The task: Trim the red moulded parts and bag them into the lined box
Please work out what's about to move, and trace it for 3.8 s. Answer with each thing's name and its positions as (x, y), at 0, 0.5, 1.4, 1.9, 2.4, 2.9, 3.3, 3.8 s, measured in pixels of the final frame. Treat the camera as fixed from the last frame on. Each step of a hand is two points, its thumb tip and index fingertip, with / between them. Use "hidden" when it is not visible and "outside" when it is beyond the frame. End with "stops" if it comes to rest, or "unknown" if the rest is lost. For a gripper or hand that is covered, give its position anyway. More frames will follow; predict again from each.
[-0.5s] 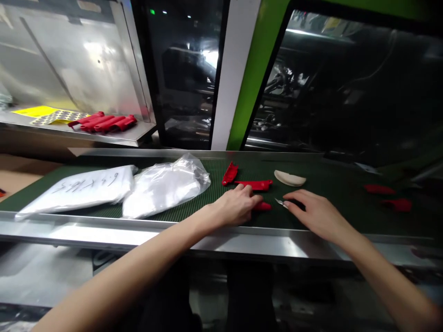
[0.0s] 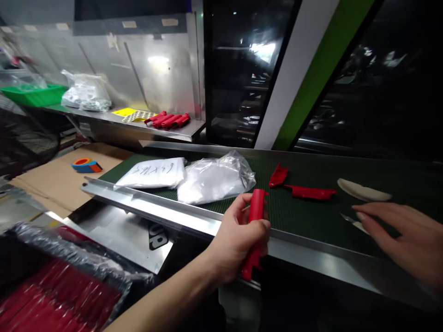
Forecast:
red moulded part: (255, 231) (225, 250) (185, 290) (186, 296) (183, 300) (197, 216) (199, 243) (188, 278)
small clear plastic bag: hidden hidden hidden hidden (208, 190) (212, 208) (225, 242) (214, 249)
left hand: (274, 226)/(263, 205) (239, 225)/(230, 224) (200, 276)/(193, 271) (200, 287)/(194, 280) (195, 291)/(191, 282) (209, 221)/(198, 209) (213, 248)/(203, 244) (194, 240)/(193, 249)

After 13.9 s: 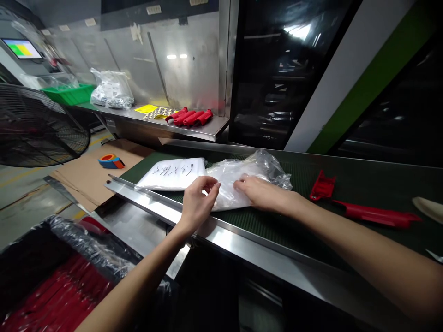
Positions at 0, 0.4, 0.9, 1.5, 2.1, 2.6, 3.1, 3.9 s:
red moulded part: (377, 216) (377, 216) (363, 203) (349, 220) (346, 185) (360, 196) (311, 294) outside
pair of red moulded parts: hidden hidden hidden hidden outside outside (389, 196) (389, 217)
trimming knife: (436, 256) (436, 256) (436, 256) (436, 256) (436, 256) (436, 256) (442, 287) outside
left hand: (220, 184)/(218, 185) (223, 187)/(221, 186) (306, 240)/(302, 221) (415, 219)/(362, 198) (368, 176)/(354, 177) (373, 181)/(365, 181) (327, 267)/(320, 260) outside
right hand: (241, 198)/(237, 191) (274, 208)/(249, 194) (380, 224)/(364, 201) outside outside outside (366, 223)/(351, 204) outside

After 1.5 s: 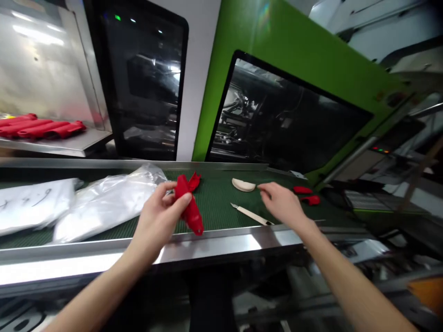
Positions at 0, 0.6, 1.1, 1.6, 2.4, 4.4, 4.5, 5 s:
red moulded part: (189, 207) (211, 184) (207, 188) (146, 272) outside outside outside outside
pair of red moulded parts: (307, 195) (279, 179) (255, 166) (211, 187) (215, 192) stops
trimming knife: (252, 215) (252, 215) (252, 215) (243, 229) (206, 286) outside (187, 314) (177, 317)
left hand: (191, 195)/(183, 191) (212, 177)/(209, 179) (202, 180)/(201, 180) (139, 243)/(144, 241) (154, 328)/(148, 331) (137, 315)/(138, 309) outside outside
right hand: (261, 195)/(261, 190) (290, 193)/(293, 188) (261, 179)/(253, 173) (210, 206)/(205, 196) (189, 303)/(167, 279) outside outside outside

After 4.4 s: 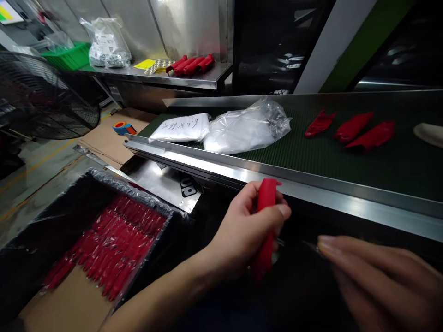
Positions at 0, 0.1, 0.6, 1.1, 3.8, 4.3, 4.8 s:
red moulded part: (264, 229) (270, 240) (276, 250) (278, 258) (314, 139) (297, 146) (297, 146)
red moulded part: (320, 124) (320, 124) (320, 124) (320, 124) (320, 124) (311, 113) (293, 245)
trimming knife: (317, 248) (318, 231) (309, 226) (309, 226) hidden hidden (368, 222)
left hand: (291, 202)/(283, 201) (302, 228)/(286, 217) (315, 247)/(292, 235) (323, 255)/(298, 243) (330, 141)/(323, 128) (340, 98)/(328, 95) (317, 202)/(313, 207)
right hand: (340, 271)/(323, 254) (344, 260)/(329, 235) (338, 260)/(322, 229) (339, 257)/(323, 231) unknown

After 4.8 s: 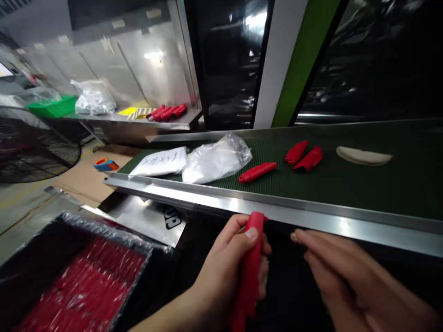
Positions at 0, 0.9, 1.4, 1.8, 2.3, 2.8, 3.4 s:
red moulded part: (249, 267) (226, 302) (221, 267) (219, 262) (230, 282) (233, 288) (234, 305)
trimming knife: (295, 238) (243, 252) (246, 253) (248, 254) (251, 255) (256, 259) (263, 272)
left hand: (253, 227)/(258, 230) (217, 254)/(234, 274) (213, 228)/(224, 240) (231, 241)/(226, 236) (245, 282)/(237, 268) (249, 286)/(242, 275) (241, 296)/(247, 292)
right hand: (309, 265)/(289, 242) (267, 275)/(241, 256) unknown

